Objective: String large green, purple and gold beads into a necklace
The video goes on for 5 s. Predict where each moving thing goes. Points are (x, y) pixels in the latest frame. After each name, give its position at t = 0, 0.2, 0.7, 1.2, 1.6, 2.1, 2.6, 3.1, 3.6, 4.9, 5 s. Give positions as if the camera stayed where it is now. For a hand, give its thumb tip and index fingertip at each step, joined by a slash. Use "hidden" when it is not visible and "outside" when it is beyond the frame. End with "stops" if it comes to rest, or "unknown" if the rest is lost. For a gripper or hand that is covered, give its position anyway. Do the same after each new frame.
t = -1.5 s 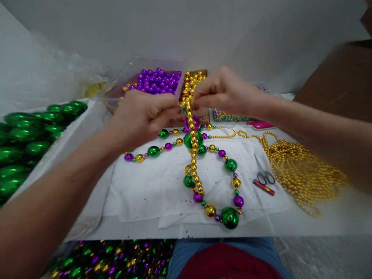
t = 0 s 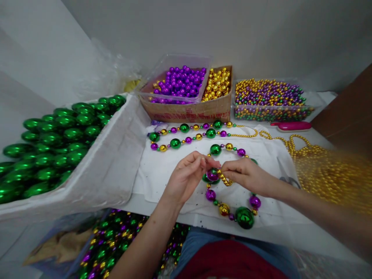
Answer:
green, purple and gold bead necklace: (227, 184) (225, 184) (223, 182) (223, 172) (226, 173) (225, 172) (229, 173) (230, 173) (233, 181) (239, 175) (237, 176)
left hand: (203, 161)/(206, 169) (202, 156)/(201, 165) (200, 160)/(201, 172) (209, 180)/(210, 191) (218, 196)/(220, 213) (226, 196)/(225, 210) (237, 210)/(233, 226) (239, 219)/(237, 240) (240, 196)/(238, 214) (251, 233)/(242, 251) (247, 216)/(237, 235)
right hand: (222, 176)/(226, 185) (219, 177)/(224, 186) (218, 177)/(219, 185) (241, 179)/(241, 186) (243, 183)/(247, 192) (244, 185)/(246, 196) (245, 200)/(250, 212) (255, 209)/(258, 228) (249, 177)/(252, 188) (251, 192)/(257, 205) (247, 195)/(253, 207)

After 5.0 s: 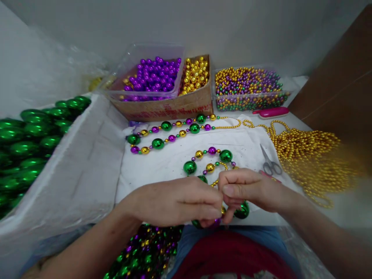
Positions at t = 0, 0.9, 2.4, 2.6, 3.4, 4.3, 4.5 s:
green, purple and gold bead necklace: (212, 174) (202, 186) hidden hidden (188, 171) (202, 194) (213, 185)
left hand: (223, 215)/(213, 237) (183, 176)/(182, 187) unknown
right hand: (223, 192)/(230, 203) (222, 176)/(225, 183) unknown

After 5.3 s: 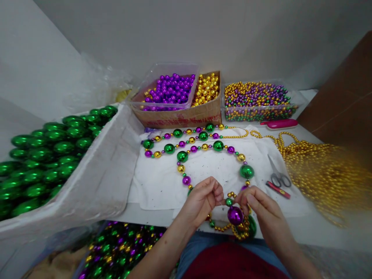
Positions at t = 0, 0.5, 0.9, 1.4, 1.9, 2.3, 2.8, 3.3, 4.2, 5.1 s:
green, purple and gold bead necklace: (230, 194) (227, 198) (228, 194) (226, 188) (226, 188) (225, 181) (219, 163) (214, 176) (211, 180) (223, 177)
left hand: (218, 182)/(215, 191) (224, 187)/(222, 198) (222, 187)/(218, 196) (238, 213)/(234, 215) (240, 217)/(234, 219) (234, 199)/(230, 205) (224, 181)/(234, 184) (220, 196)/(226, 199) (200, 196)/(203, 203) (216, 182)/(214, 191)
right hand: (247, 194)/(245, 209) (239, 202)/(240, 214) (245, 199)/(247, 212) (246, 238)/(241, 244) (246, 248)/(245, 253) (249, 229)/(234, 226) (233, 208)/(225, 206) (226, 190)/(223, 191) (233, 184)/(235, 192) (241, 184)/(245, 195)

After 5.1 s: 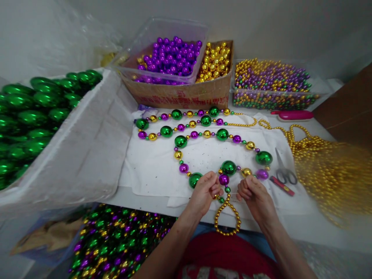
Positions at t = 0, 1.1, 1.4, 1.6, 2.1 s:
green, purple and gold bead necklace: (227, 170) (232, 178) (232, 184) (227, 182) (219, 172)
left hand: (218, 175)/(216, 185) (230, 192)/(226, 205) (237, 211)/(233, 224) (239, 205)/(234, 216) (229, 187)/(224, 197)
right hand: (247, 179)/(250, 191) (251, 193)/(255, 206) (253, 195)/(255, 208) (255, 190)/(259, 204) (262, 188)/(265, 203)

